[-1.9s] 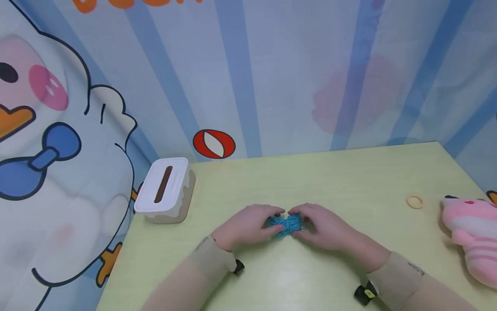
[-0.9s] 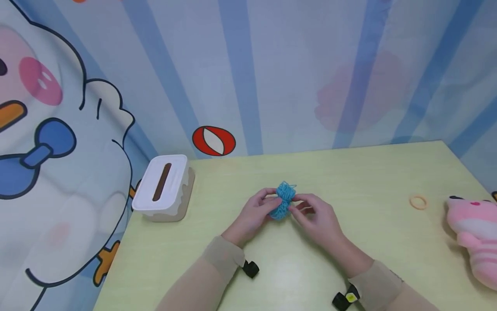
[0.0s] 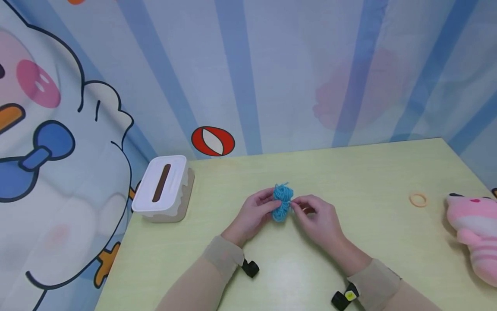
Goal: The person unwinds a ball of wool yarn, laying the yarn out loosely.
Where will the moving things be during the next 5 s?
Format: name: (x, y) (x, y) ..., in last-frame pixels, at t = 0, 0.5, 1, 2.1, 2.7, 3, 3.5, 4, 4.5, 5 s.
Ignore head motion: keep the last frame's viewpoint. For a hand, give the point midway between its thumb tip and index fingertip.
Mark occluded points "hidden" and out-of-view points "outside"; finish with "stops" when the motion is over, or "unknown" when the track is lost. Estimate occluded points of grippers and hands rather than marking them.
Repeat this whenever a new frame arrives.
blue wool yarn ball: (282, 202) (281, 205) (275, 206) (269, 206) (268, 203) (268, 202) (266, 203) (263, 202) stops
left hand: (278, 191) (278, 193) (281, 196) (276, 195) (275, 191) (272, 190) (272, 190) (269, 190) stops
right hand: (288, 201) (289, 203) (291, 203) (306, 200) (315, 199) (321, 197) (328, 194) (332, 192) (340, 188) (346, 187)

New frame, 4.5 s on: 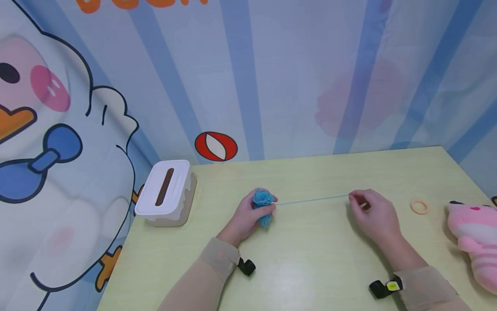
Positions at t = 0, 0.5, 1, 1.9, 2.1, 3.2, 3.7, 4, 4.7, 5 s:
right hand: (342, 195) (348, 194) (353, 194) (350, 196) (334, 193) (289, 203) (300, 201) (308, 200) (320, 199) (329, 196)

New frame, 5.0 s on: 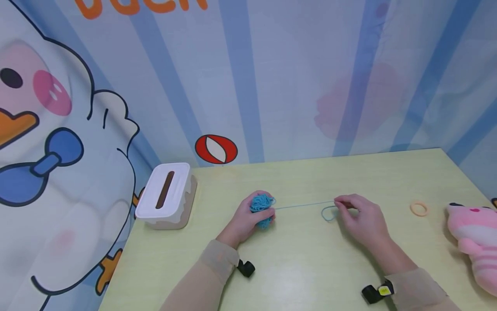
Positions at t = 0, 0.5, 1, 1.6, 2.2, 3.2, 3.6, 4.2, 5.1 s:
left hand: (271, 199) (270, 196) (268, 193) (270, 194) (270, 194) (267, 194) (268, 195) (264, 191) (266, 191)
right hand: (329, 199) (343, 193) (356, 192) (339, 189) (277, 205) (304, 199) (318, 195) (336, 192) (348, 194)

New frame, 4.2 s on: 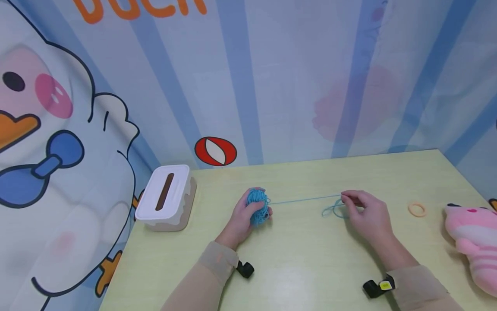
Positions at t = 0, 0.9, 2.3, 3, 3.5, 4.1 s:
right hand: (334, 193) (347, 195) (289, 199) (329, 191) (351, 192) (330, 189)

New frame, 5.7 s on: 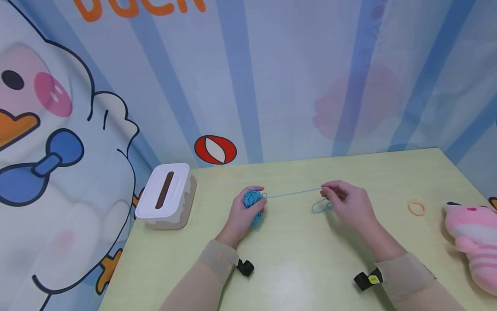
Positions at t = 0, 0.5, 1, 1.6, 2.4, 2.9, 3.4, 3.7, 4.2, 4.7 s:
right hand: (317, 187) (344, 187) (348, 195) (282, 196) (288, 193) (319, 185) (342, 188) (350, 193) (331, 189) (270, 197)

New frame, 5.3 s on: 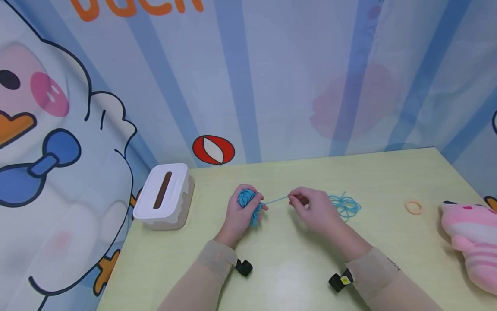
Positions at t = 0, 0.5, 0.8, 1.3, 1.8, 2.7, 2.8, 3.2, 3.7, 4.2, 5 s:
right hand: (286, 196) (314, 189) (327, 188) (347, 189) (346, 194) (263, 201) (264, 201) (280, 194) (305, 189) (330, 184) (343, 192)

